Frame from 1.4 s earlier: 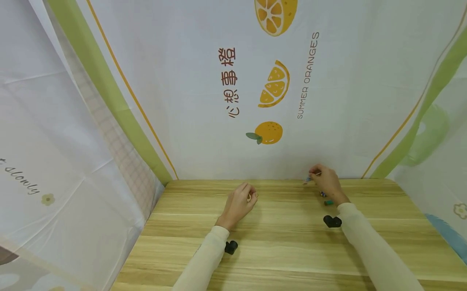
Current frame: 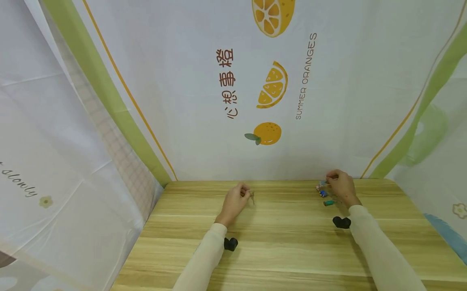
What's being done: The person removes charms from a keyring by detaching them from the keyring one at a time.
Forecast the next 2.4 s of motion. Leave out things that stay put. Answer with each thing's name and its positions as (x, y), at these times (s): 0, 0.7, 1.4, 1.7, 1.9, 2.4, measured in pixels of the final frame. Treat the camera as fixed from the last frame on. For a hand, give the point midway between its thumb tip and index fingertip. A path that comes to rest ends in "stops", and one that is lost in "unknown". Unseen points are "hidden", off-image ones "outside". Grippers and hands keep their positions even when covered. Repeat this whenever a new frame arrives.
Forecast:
silver key on a keyring: (252, 200) (245, 203) (242, 205) stops
left hand: (247, 191) (238, 197) (235, 200) (234, 200) (232, 200) (228, 202)
right hand: (324, 177) (328, 181) (331, 183) (333, 184) (335, 185) (339, 188)

